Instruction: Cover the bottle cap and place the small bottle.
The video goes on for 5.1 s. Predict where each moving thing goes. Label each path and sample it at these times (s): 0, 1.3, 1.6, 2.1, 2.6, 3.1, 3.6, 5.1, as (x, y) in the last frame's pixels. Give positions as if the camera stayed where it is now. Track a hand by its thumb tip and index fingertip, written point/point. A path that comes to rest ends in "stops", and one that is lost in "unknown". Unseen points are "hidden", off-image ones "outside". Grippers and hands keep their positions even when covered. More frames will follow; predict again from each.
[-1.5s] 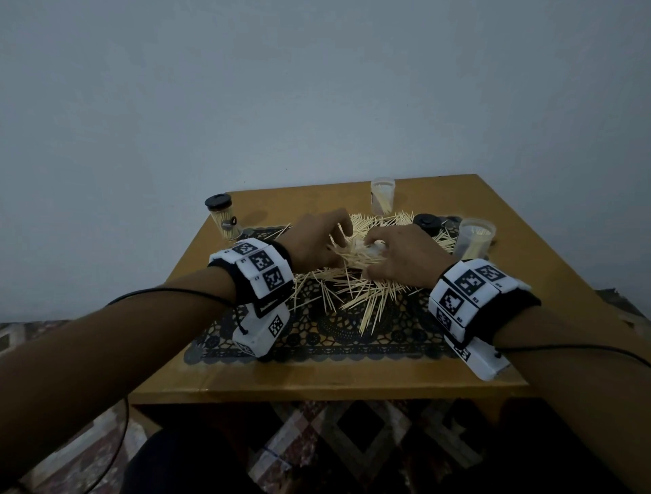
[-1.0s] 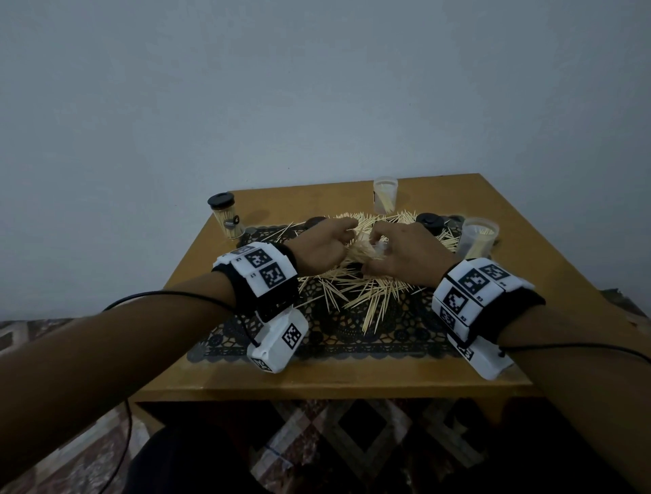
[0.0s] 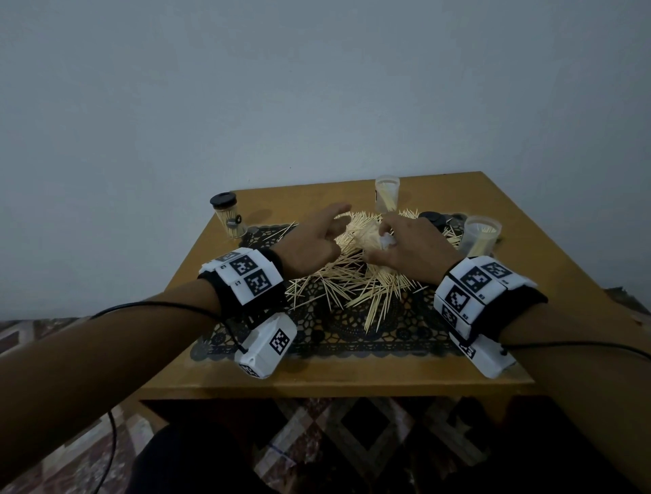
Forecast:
left hand: (334, 253)/(350, 206) (282, 249)/(283, 248) (301, 292)/(287, 284) (284, 242)/(282, 233) (290, 250)/(295, 256) (296, 262)/(304, 264) (320, 292)/(313, 257) (303, 246)/(308, 237)
right hand: (360, 255)/(380, 234) (364, 254)/(380, 227) (365, 255)/(381, 230) (365, 255)/(378, 228) (364, 256)/(377, 226) (363, 256)/(377, 222) (363, 257)/(378, 230) (368, 268)/(373, 241)

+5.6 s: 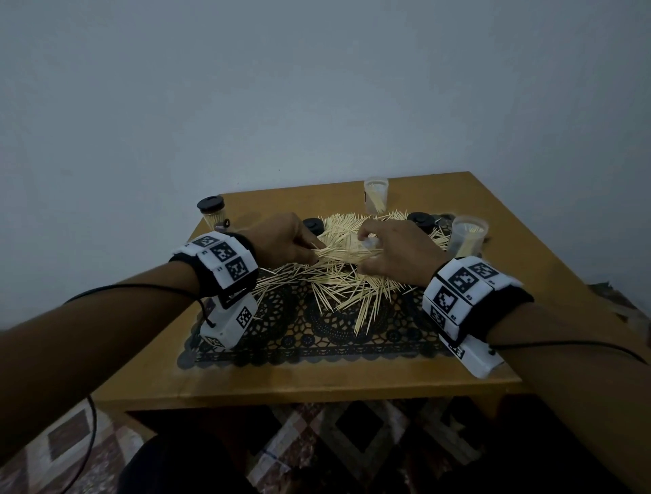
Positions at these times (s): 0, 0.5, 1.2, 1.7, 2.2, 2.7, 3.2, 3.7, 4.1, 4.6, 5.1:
left hand: (318, 256)/(325, 247) (338, 254)/(341, 230) (332, 253)/(346, 225) (329, 263)/(350, 230) (320, 251)/(338, 225) (316, 268)/(349, 253) (304, 262)/(329, 242) (272, 310)/(285, 283) (271, 291)/(283, 255) (267, 301)/(275, 268) (263, 287)/(264, 283)

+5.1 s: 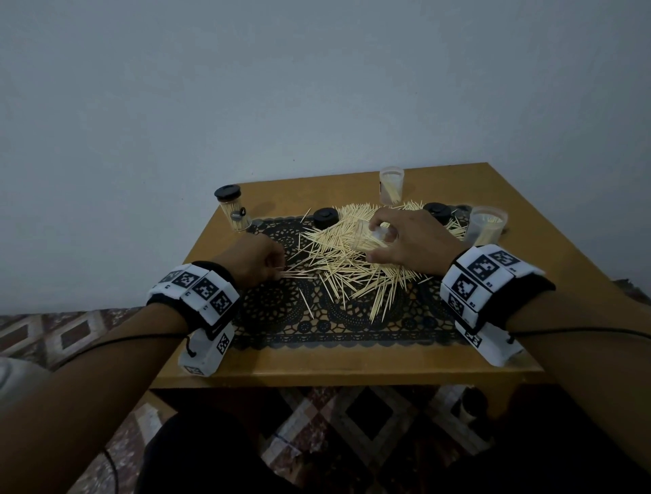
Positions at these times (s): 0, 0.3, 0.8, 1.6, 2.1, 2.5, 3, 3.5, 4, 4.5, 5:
small clear plastic toothpick bottle: (373, 234) (372, 236) (377, 240) (377, 241) (375, 236) (394, 225) (423, 213) (418, 212) (415, 214) (404, 217) (392, 224)
bunch of wooden toothpicks: hidden hidden hidden hidden hidden hidden hidden hidden hidden (352, 213) (347, 190)
left hand: (279, 275)/(280, 271) (273, 268)/(278, 272) (313, 248)/(315, 251) (335, 265)/(341, 241) (344, 237)/(345, 233) (335, 216)/(336, 209) (369, 226)/(334, 232) (363, 233)/(343, 227) (346, 232)/(339, 229) (351, 225)/(339, 231) (357, 190)/(346, 200)
right hand: (364, 258)/(371, 231) (363, 261)/(369, 233) (367, 265)/(369, 238) (368, 266)/(373, 239) (362, 262)/(368, 233) (383, 247)/(389, 221) (411, 235)/(419, 211) (406, 234)/(414, 210) (400, 238)/(407, 211) (391, 240)/(398, 214) (378, 246)/(386, 220)

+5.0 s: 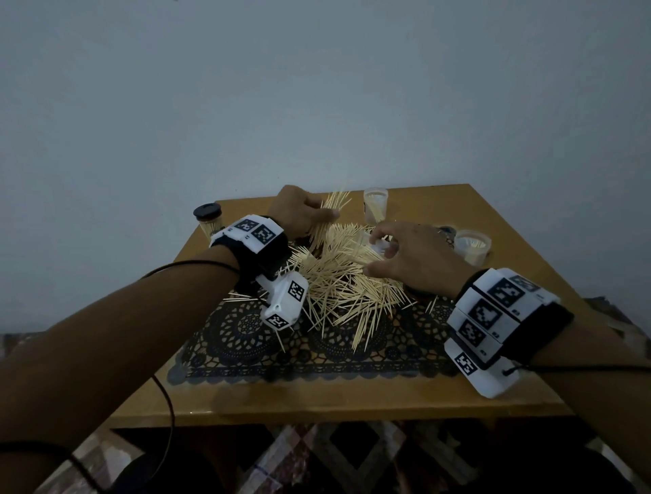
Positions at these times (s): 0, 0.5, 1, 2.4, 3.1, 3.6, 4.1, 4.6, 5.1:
small clear plastic toothpick bottle: (374, 247) (372, 256) (363, 264) (358, 263) (355, 265) (354, 265) (357, 261) stops
bunch of wooden toothpicks: (330, 212) (328, 252) (333, 270) (340, 265) (337, 265) (340, 271) hidden hidden hidden
left hand: (339, 212)/(329, 222) (319, 259)/(312, 264) (321, 275)/(315, 281) (328, 256)/(329, 250) (325, 251)/(329, 254) (325, 286)/(341, 280) (324, 263)/(336, 251) (322, 305)/(319, 260) (306, 317)/(325, 264)
right hand: (360, 271)/(369, 243) (355, 278)/(364, 250) (350, 288)/(353, 258) (345, 286)/(353, 256) (345, 287)/(351, 259) (346, 286)/(350, 259) (346, 284)/(354, 257) (350, 283)/(357, 255) (351, 282)/(359, 256)

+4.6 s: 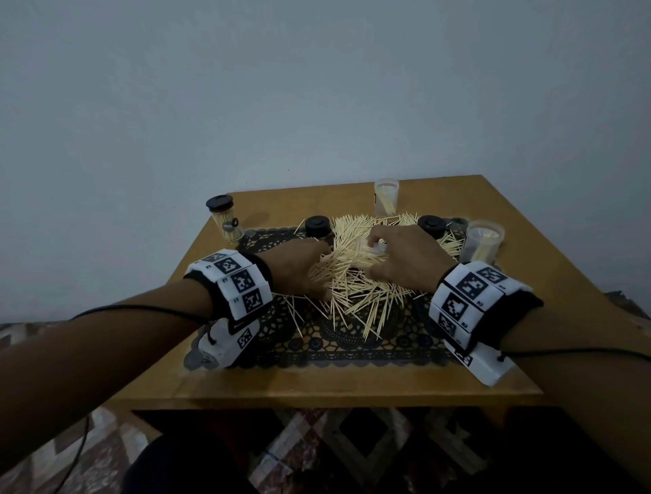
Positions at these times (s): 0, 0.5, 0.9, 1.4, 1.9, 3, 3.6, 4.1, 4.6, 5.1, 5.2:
left hand: (333, 295)/(330, 251) (318, 306)/(336, 255) (331, 283)/(337, 253) (327, 263)/(328, 256) (319, 259)/(316, 251) (343, 265)/(343, 238) (340, 260)/(339, 254) (346, 253)/(346, 242) (342, 260)/(333, 242) (348, 255)/(356, 237) (349, 259)/(363, 234)

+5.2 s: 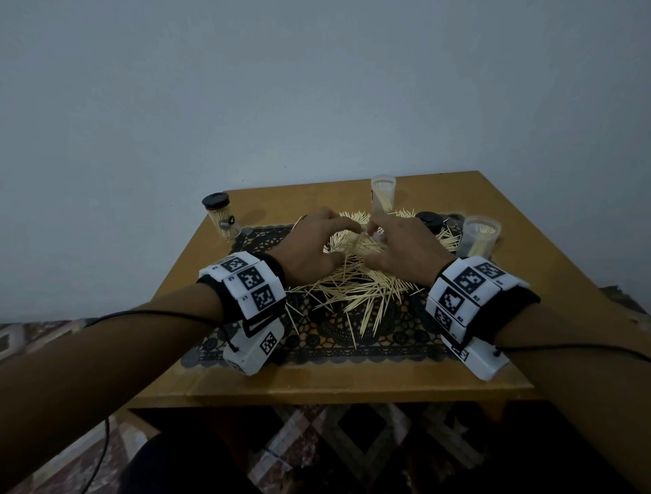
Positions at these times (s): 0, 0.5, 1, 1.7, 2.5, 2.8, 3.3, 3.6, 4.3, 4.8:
left hand: (345, 256)/(360, 231) (338, 257)/(355, 235) (332, 253)/(332, 246) (326, 259)/(355, 246) (323, 272)/(323, 263) (324, 270)/(333, 253) (321, 269)/(315, 266) (317, 263)/(310, 261) (321, 256)/(316, 252) (335, 256)/(329, 250)

